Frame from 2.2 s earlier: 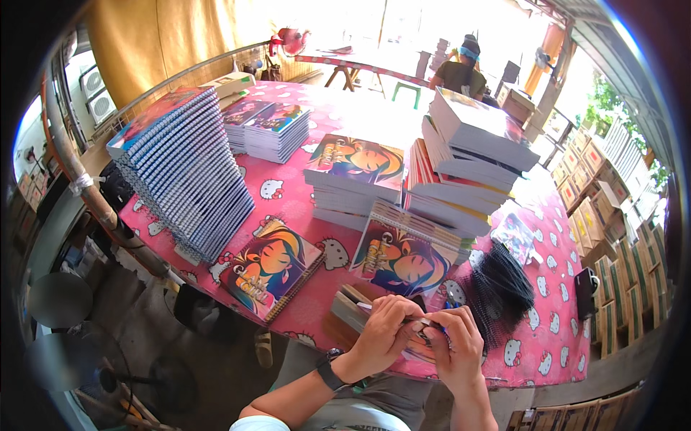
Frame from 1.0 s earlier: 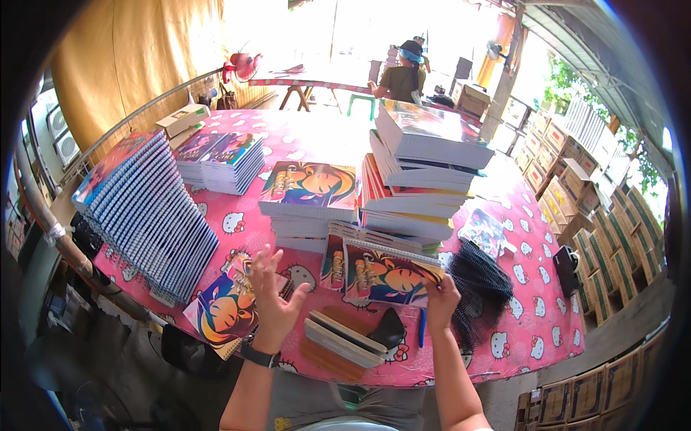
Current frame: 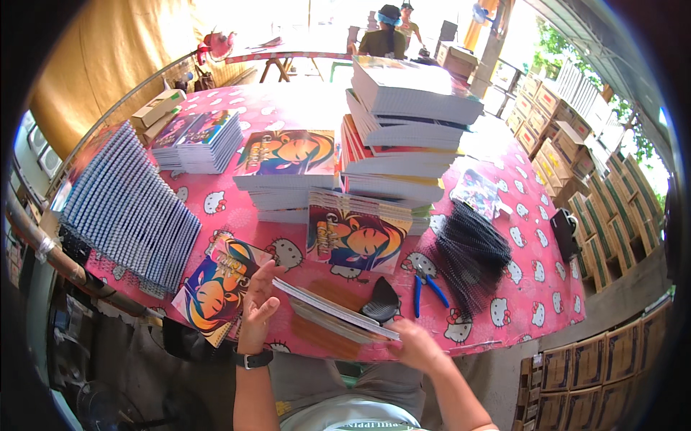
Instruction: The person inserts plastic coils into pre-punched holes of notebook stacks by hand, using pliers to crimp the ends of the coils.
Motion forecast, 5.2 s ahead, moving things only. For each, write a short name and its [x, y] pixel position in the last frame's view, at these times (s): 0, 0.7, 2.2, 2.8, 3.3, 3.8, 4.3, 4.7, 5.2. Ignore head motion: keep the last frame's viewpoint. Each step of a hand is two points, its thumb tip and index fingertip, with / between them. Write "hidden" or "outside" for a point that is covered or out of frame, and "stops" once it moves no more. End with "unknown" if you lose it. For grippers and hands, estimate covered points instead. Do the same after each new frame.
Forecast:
notebook with cartoon girl cover: [335, 310] [318, 317] [319, 304] [319, 303] [317, 300] [315, 303] [316, 302] [311, 306] [323, 308]
black plastic spiral coil: hidden [474, 259] [408, 328] [415, 324] [415, 325] [411, 324] [399, 325] [423, 336] [410, 339]
left hand: [282, 298]/[276, 265] [269, 296]/[265, 294] [372, 327]/[376, 318] [381, 327]/[382, 317] [383, 329]/[382, 316] [382, 325]/[377, 316] [379, 322]/[375, 314] [366, 328]/[369, 319] [360, 329]/[356, 302]
right hand: [388, 343]/[383, 330] [480, 271]/[478, 250] [401, 330]/[392, 316] [401, 327]/[394, 300] [400, 332]/[399, 318] [392, 372]/[384, 346] [367, 316]/[372, 283] [396, 315]/[381, 299] [387, 319]/[380, 301]

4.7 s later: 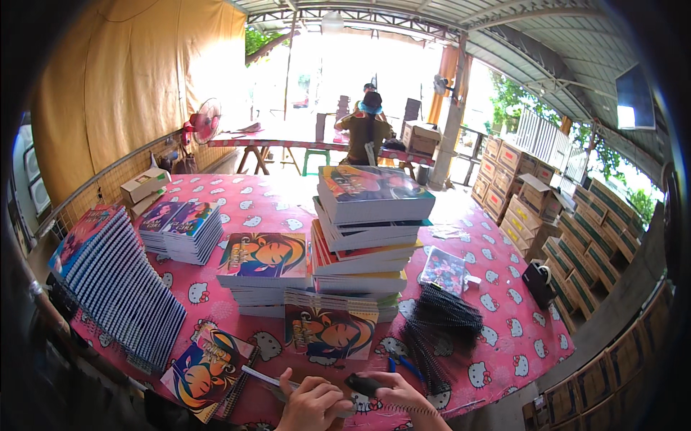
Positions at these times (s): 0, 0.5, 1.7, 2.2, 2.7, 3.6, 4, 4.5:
notebook with cartoon girl cover: [292, 389] [305, 391] [309, 386] [314, 389] [321, 390] [332, 391] [338, 397] [344, 404]
black rubber pad: [364, 385] [360, 384] [331, 375] [327, 376] [317, 372] [317, 367] [315, 372] [315, 372]
black plastic spiral coil: [397, 408] [388, 412] [383, 398] [374, 403] [363, 400] [353, 390] [349, 390] [358, 403]
left hand: [344, 406]/[345, 398] [339, 408]/[332, 385] [323, 396]/[283, 363] [308, 390]/[257, 357] [306, 387]/[265, 358] [305, 385]/[280, 362] [320, 391]/[320, 380] [347, 407]/[348, 397]
right hand: [372, 393]/[358, 380] [363, 397]/[356, 382] [349, 386]/[340, 373] [340, 377]/[336, 375] [331, 384]/[325, 371] [327, 378]/[318, 365] [358, 409]/[351, 385] [336, 414]/[344, 369]

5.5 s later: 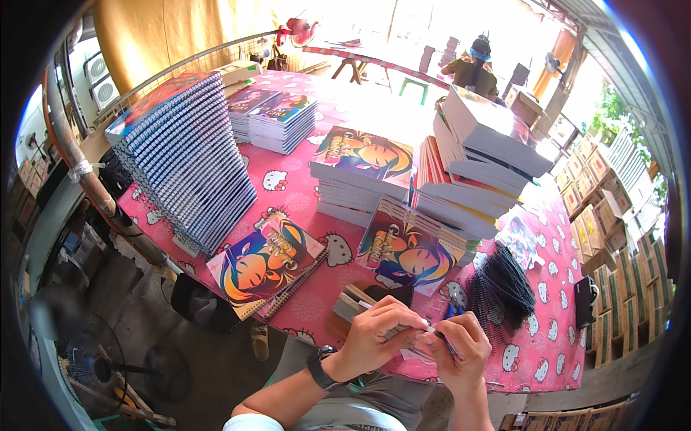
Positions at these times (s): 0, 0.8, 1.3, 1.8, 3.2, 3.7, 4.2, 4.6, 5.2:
notebook with cartoon girl cover: [410, 334] [250, 258] [258, 257] stops
notebook with cartoon girl cover: [406, 252] [406, 252] [427, 263] [409, 309] [374, 307] [375, 306] [367, 311] [369, 305] [367, 305]
black plastic spiral coil: [419, 328] [271, 276] [284, 272] stops
black plastic spiral coil: hidden hidden hidden hidden [480, 325] [448, 346] [442, 357] [439, 355] [432, 354]
left hand: [418, 331]/[422, 322] [210, 270]/[198, 265] [301, 268]/[269, 236] [360, 297]/[359, 283] [420, 355]/[418, 312] [422, 347]/[426, 326] [399, 351]/[410, 346] [406, 345]/[414, 339] [415, 350]/[417, 342]
right hand: [423, 338]/[436, 324] [465, 278]/[475, 265] [465, 272]/[473, 273] [435, 342]/[444, 329] [484, 318]/[486, 300] [439, 349]/[440, 335] [430, 356]/[422, 346] [429, 362]/[423, 345] [404, 305]/[414, 293]

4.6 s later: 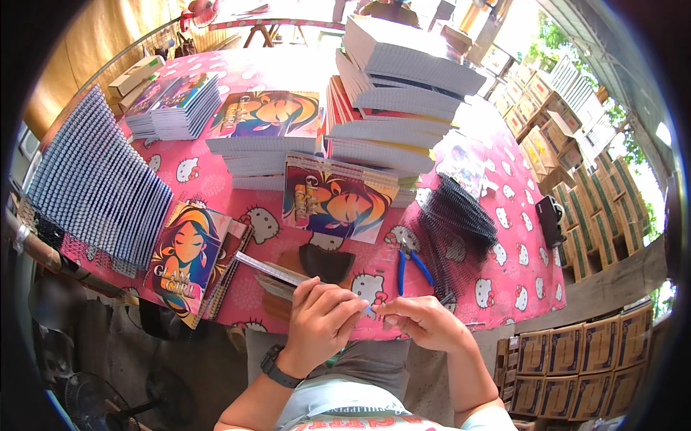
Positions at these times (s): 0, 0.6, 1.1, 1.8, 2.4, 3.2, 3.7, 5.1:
black rubber pad: [326, 262] [326, 262] [386, 288] [386, 291] [417, 315] [390, 295] [400, 326] [347, 278]
black plastic spiral coil: [397, 316] [391, 317] hidden hidden [390, 322] [403, 323] [403, 339] [377, 308]
left hand: [357, 313]/[363, 306] [370, 316]/[368, 308] [367, 315]/[370, 304] [362, 312]/[369, 301] [355, 316]/[362, 309] [353, 318]/[361, 311] [338, 313]/[335, 300] [318, 294]/[244, 252]
right hand: [390, 325]/[376, 309] [350, 265]/[359, 248] [388, 277]/[395, 257] [373, 304]/[383, 277] [427, 308]/[397, 292] [411, 296]/[370, 283] [413, 328]/[380, 311] [357, 279]/[341, 269]

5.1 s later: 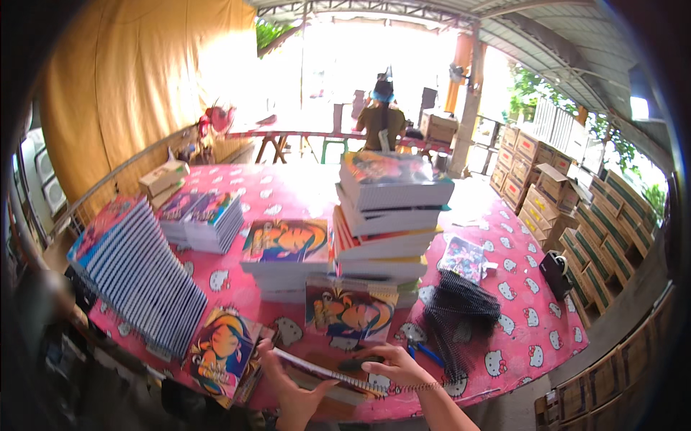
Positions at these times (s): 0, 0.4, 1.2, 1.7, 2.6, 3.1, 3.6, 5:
notebook with cartoon girl cover: [324, 377] [337, 378] [347, 377] [347, 377] [350, 377] [353, 377] [362, 386] [229, 351]
blue-handled pliers: [419, 349] [419, 349] [419, 349] [419, 349] [419, 349] [419, 349] [404, 370] [418, 355]
black rubber pad: [360, 366] [372, 373] [363, 362] [346, 358] [343, 348] [377, 356] stops
black plastic spiral coil: [389, 389] [391, 392] [382, 385] [378, 386] [354, 375] [360, 370] [365, 378] [253, 367]
left hand: [338, 381]/[278, 349] [334, 379]/[280, 345] [335, 375]/[290, 342] [334, 375]/[289, 343] [332, 375]/[292, 344] [337, 372]/[336, 358] [367, 380]/[361, 373] [331, 385]/[303, 345]
right hand: [369, 368]/[357, 362] [370, 370]/[356, 361] [365, 357]/[349, 358] [354, 351]/[335, 352] [339, 352]/[324, 351] [366, 384]/[367, 358] [361, 386]/[376, 372] [396, 311]/[403, 304]

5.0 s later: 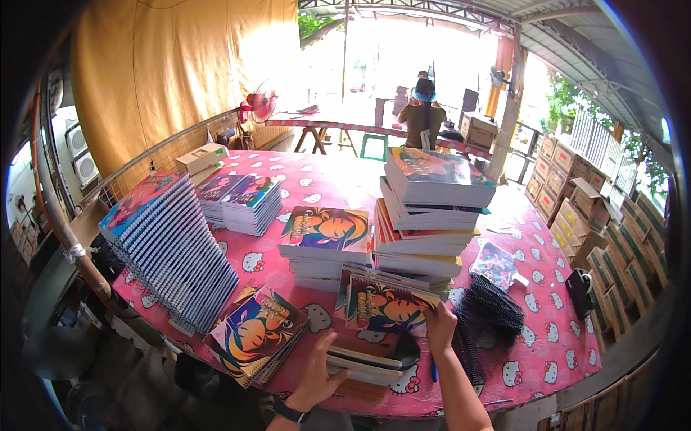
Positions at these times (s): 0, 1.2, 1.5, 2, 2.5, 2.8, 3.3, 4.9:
notebook with cartoon girl cover: [391, 307] [360, 362] [351, 362] [355, 364] [354, 363] [360, 361] [356, 356] [349, 353]
black plastic spiral coil: hidden hidden hidden hidden hidden [473, 338] [460, 337] [426, 383]
left hand: [353, 375]/[332, 333] [313, 344]/[312, 326] [321, 330]/[320, 327] [318, 328]/[321, 331] [317, 329]/[323, 325] [317, 337]/[318, 323] [388, 388]/[401, 381] [396, 383]/[396, 379]
right hand: [425, 309]/[433, 303] [397, 386]/[396, 377] [421, 372]/[421, 363] [468, 336]/[471, 334] [458, 340]/[464, 335] [469, 335]/[474, 335] [465, 339]/[471, 332] [420, 388]/[409, 376]

